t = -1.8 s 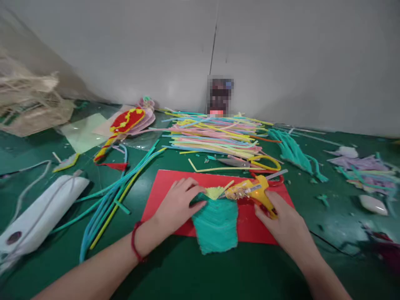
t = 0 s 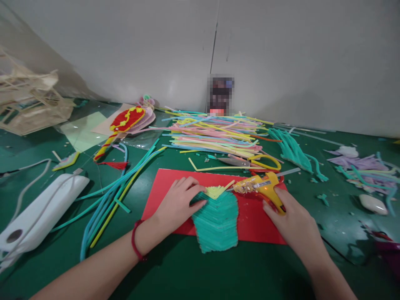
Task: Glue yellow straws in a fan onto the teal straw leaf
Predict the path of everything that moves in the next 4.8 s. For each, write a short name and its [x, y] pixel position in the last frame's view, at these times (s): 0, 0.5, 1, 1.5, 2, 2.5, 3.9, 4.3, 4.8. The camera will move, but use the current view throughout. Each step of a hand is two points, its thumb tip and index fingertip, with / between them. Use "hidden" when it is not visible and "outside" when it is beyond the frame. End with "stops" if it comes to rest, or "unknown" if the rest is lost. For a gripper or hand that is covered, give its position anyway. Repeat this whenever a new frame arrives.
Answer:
yellow hot glue gun: [262, 186] [277, 180] [303, 177] [263, 179] [243, 182] [240, 183] [248, 181] [250, 180] [253, 180]
teal pipe-cleaner leaf with yellow tip: [217, 220] [217, 221] [219, 194] [216, 187] [217, 191] stops
left hand: [204, 201]/[205, 194] [201, 203]/[197, 195] [208, 192]/[193, 189] [205, 190]/[199, 185] [208, 194]/[201, 188] [207, 194]/[201, 188] [207, 192]/[200, 187] stops
right hand: [265, 201]/[269, 189] [271, 197]/[281, 187] [277, 188]/[294, 193] [246, 191]/[260, 189] [239, 196]/[247, 190] [239, 197]/[246, 190] [245, 196]/[251, 188] [247, 196]/[255, 188] [250, 196]/[257, 187]

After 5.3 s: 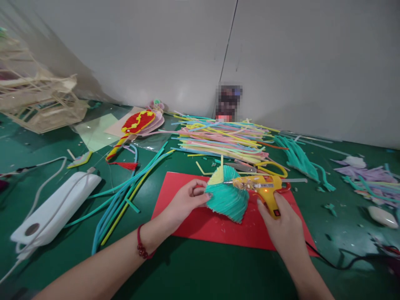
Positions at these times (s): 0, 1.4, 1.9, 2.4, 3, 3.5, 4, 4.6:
yellow hot glue gun: [264, 185] hidden [303, 183] [308, 189] stops
teal pipe-cleaner leaf with yellow tip: [227, 194] [220, 215] stops
bent yellow pipe cleaner: [211, 173] [211, 173] [211, 173] [229, 172] [232, 158] [247, 194] [253, 189] [251, 188]
left hand: [215, 194]/[208, 189] [205, 193]/[209, 184] [201, 195]/[211, 184] [200, 194]/[211, 184] [202, 194]/[210, 183] [200, 181]/[207, 183] [207, 195]/[209, 197] [210, 197]/[212, 200]

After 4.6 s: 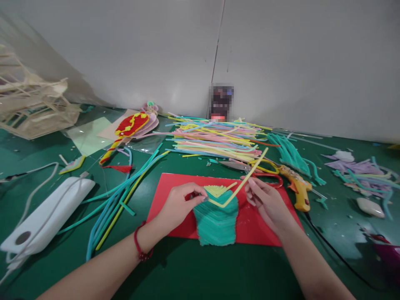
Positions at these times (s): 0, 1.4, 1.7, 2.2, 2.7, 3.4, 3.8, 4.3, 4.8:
left hand: [205, 197]/[206, 200] [197, 186]/[200, 186] [196, 186]/[200, 185] [217, 228]/[212, 200] [216, 229]/[213, 199] [215, 226]/[209, 197] [216, 228]/[208, 194] [218, 230]/[210, 196] [215, 230]/[214, 199]
right hand: [247, 181]/[242, 182] [239, 182]/[238, 186] [239, 182]/[238, 186] [239, 182]/[238, 187] [238, 183]/[238, 187] [238, 183]/[240, 190] [239, 183]/[242, 192] [239, 183]/[242, 192] [237, 183]/[238, 188]

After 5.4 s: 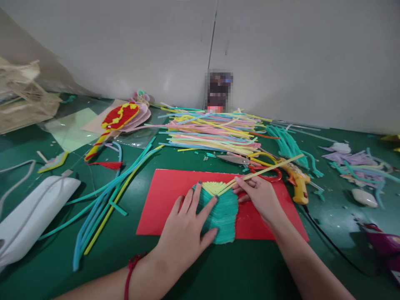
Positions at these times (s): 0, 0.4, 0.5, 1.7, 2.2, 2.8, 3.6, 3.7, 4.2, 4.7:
right hand: [234, 177]/[237, 184] [232, 175]/[239, 186] [233, 175]/[240, 186] [230, 213]/[220, 195] stops

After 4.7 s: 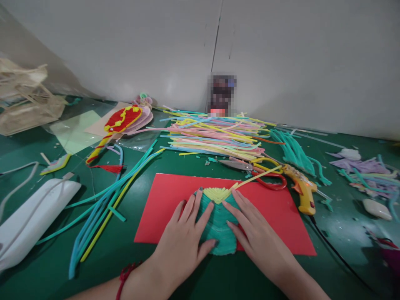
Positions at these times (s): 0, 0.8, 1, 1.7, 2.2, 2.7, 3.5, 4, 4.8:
left hand: [214, 237]/[214, 204] [215, 236]/[214, 203] [215, 237]/[214, 203] [216, 237]/[214, 203] [216, 236]/[215, 203] [215, 236]/[216, 204] [213, 224]/[206, 195] [204, 210]/[202, 188] [202, 211]/[202, 190]
right hand: [231, 222]/[221, 203] [231, 223]/[219, 203] [231, 222]/[219, 204] [237, 218]/[227, 197] [234, 216]/[228, 197] [234, 216]/[229, 198] [233, 217]/[226, 196] [224, 224]/[217, 199] [219, 227]/[212, 201]

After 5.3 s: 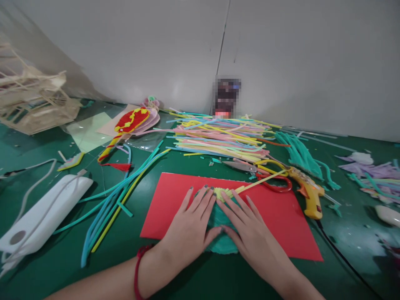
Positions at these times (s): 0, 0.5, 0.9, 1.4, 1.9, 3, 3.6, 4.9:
left hand: [222, 226]/[219, 197] [219, 224]/[214, 199] [216, 221]/[214, 199] [210, 217]/[211, 193] [210, 216]/[208, 194] [208, 209]/[208, 192] [204, 207]/[210, 192] [206, 202]/[205, 184]
right hand: [223, 226]/[215, 201] [222, 226]/[215, 202] [222, 227]/[216, 202] [222, 226]/[215, 201] [221, 225]/[215, 201] [222, 225]/[214, 201] [221, 222]/[213, 200] [256, 203]/[249, 187]

